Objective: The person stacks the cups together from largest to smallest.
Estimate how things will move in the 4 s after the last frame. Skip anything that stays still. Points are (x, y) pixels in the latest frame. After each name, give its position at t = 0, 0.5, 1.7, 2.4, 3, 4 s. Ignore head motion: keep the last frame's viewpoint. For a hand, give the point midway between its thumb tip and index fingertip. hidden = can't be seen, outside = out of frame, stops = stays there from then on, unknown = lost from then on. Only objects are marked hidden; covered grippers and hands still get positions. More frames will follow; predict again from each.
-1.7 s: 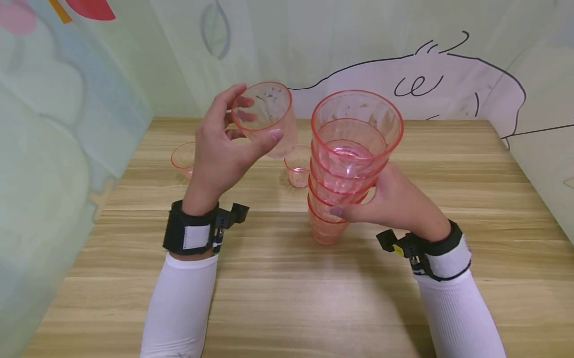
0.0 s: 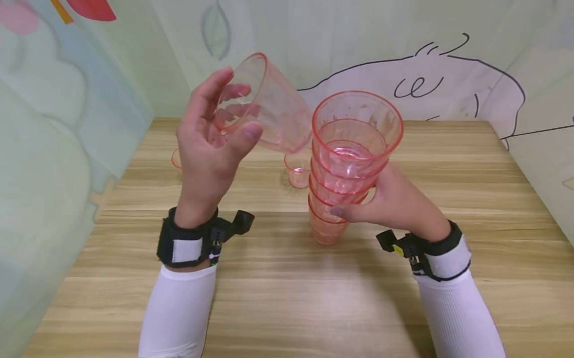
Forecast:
large translucent pink plastic cup: (266, 105) (264, 103) (259, 93) (266, 95) (289, 91) (312, 83)
left hand: (236, 98) (228, 97) (211, 95) (210, 107) (227, 100) (268, 82)

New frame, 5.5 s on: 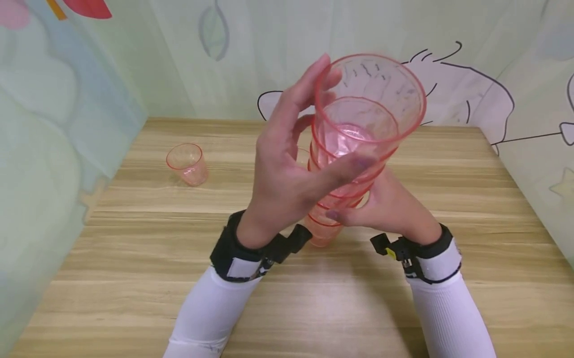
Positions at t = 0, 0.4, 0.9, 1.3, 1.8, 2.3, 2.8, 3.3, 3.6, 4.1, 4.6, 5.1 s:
left hand: (336, 113) (327, 111) (321, 117) (324, 128) (317, 136) (307, 127) (298, 123) (293, 118) (290, 116) (294, 121) (297, 123) (296, 126)

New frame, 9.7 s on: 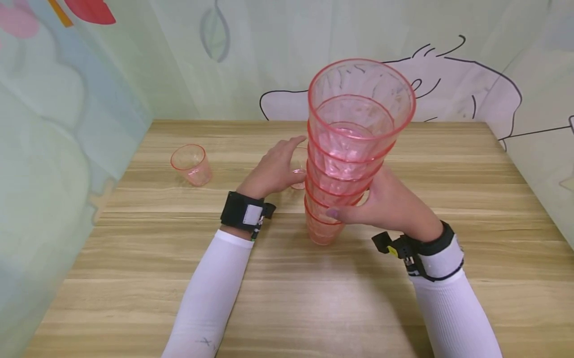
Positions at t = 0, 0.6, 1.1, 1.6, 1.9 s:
smaller translucent pink plastic cup: (299, 167) (297, 164) (297, 155) (294, 146) (290, 138)
left hand: (297, 157) (297, 153) (294, 149) (294, 139) (290, 131)

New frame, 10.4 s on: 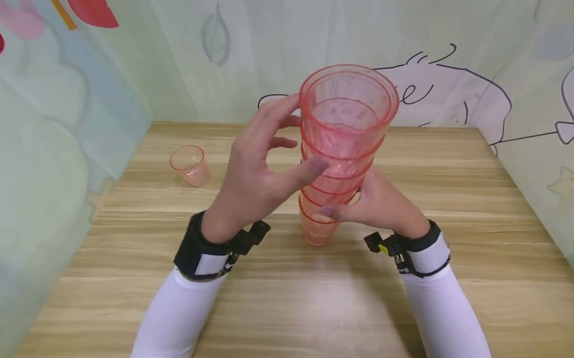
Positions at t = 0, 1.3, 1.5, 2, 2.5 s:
left hand: (306, 127) (273, 126) (262, 122) (254, 119) unknown

